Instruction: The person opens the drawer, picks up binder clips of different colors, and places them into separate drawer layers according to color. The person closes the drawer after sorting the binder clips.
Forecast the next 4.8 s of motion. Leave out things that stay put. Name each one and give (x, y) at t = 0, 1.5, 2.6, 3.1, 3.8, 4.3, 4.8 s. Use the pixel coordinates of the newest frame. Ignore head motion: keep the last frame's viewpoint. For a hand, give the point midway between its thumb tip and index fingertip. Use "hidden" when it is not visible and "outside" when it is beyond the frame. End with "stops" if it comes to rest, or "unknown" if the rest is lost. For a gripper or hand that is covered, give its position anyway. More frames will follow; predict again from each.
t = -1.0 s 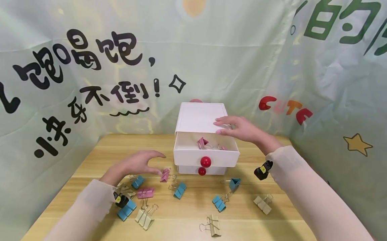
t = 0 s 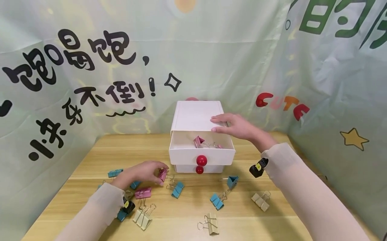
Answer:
pink binder clip: (163, 175) (150, 165) (148, 145) (153, 136) (173, 135) (178, 142) (183, 148)
left hand: (169, 177) (160, 166) (153, 146) (158, 136) (179, 136) (188, 140) (180, 140)

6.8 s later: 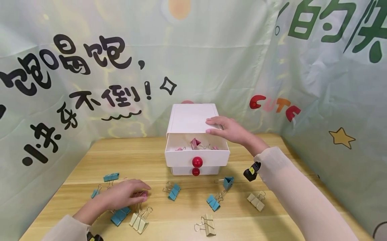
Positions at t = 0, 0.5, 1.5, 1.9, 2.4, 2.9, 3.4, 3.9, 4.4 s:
pink binder clip: (143, 195) (144, 196) (149, 191) (148, 190) (150, 184) (151, 175) (151, 168) (153, 159) (158, 148)
left hand: (151, 196) (152, 200) (155, 194) (152, 193) (156, 186) (158, 177) (158, 170) (161, 161) (165, 148)

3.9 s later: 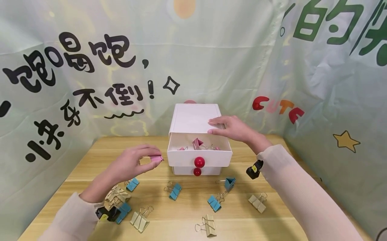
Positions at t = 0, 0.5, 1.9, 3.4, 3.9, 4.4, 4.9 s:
pink binder clip: (156, 159) (161, 147) (189, 141) (186, 145) stops
left hand: (164, 160) (168, 148) (194, 143) (175, 142) (157, 147) (140, 159) (122, 175)

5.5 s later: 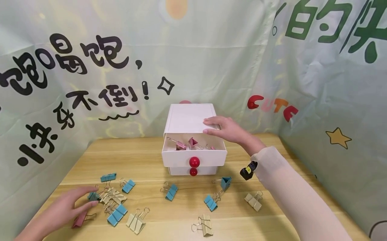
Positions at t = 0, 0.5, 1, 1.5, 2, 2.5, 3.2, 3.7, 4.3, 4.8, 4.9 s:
pink binder clip: (80, 220) (80, 217) (79, 218) (84, 207) (93, 195) (101, 186) (122, 168) (133, 158) (153, 144) (172, 138) (178, 138)
left hand: (101, 197) (93, 216) (87, 220) (91, 207) (98, 195) (108, 187) (128, 172) (138, 162) (158, 148) (180, 139) (185, 139)

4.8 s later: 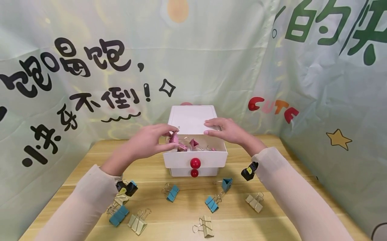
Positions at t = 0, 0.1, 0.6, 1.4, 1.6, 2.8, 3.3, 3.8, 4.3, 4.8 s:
pink binder clip: (174, 139) (179, 139) (191, 139) (191, 142) (191, 142) (191, 142) (191, 142) (191, 142) (191, 142) hidden
white drawer with red knob: (195, 152) (195, 152) (195, 152) (195, 152) (195, 152) (195, 152) (195, 150) (196, 149) (195, 144) (195, 141)
left hand: (181, 140) (186, 140) (201, 143) (199, 150) (197, 152) (204, 176) (203, 164) (202, 161) (200, 152) (200, 145)

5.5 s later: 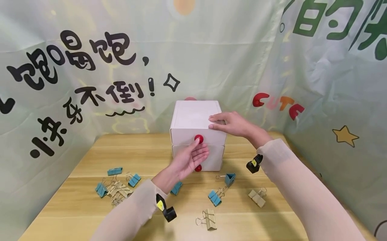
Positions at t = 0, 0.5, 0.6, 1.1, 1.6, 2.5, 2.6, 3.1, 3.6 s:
white drawer with red knob: (199, 153) (199, 153) (198, 153) (198, 152) (199, 155) (199, 165) stops
left hand: (205, 142) (203, 156) (203, 158) (203, 154) (204, 158) (206, 176) (206, 178) (200, 189) (204, 202)

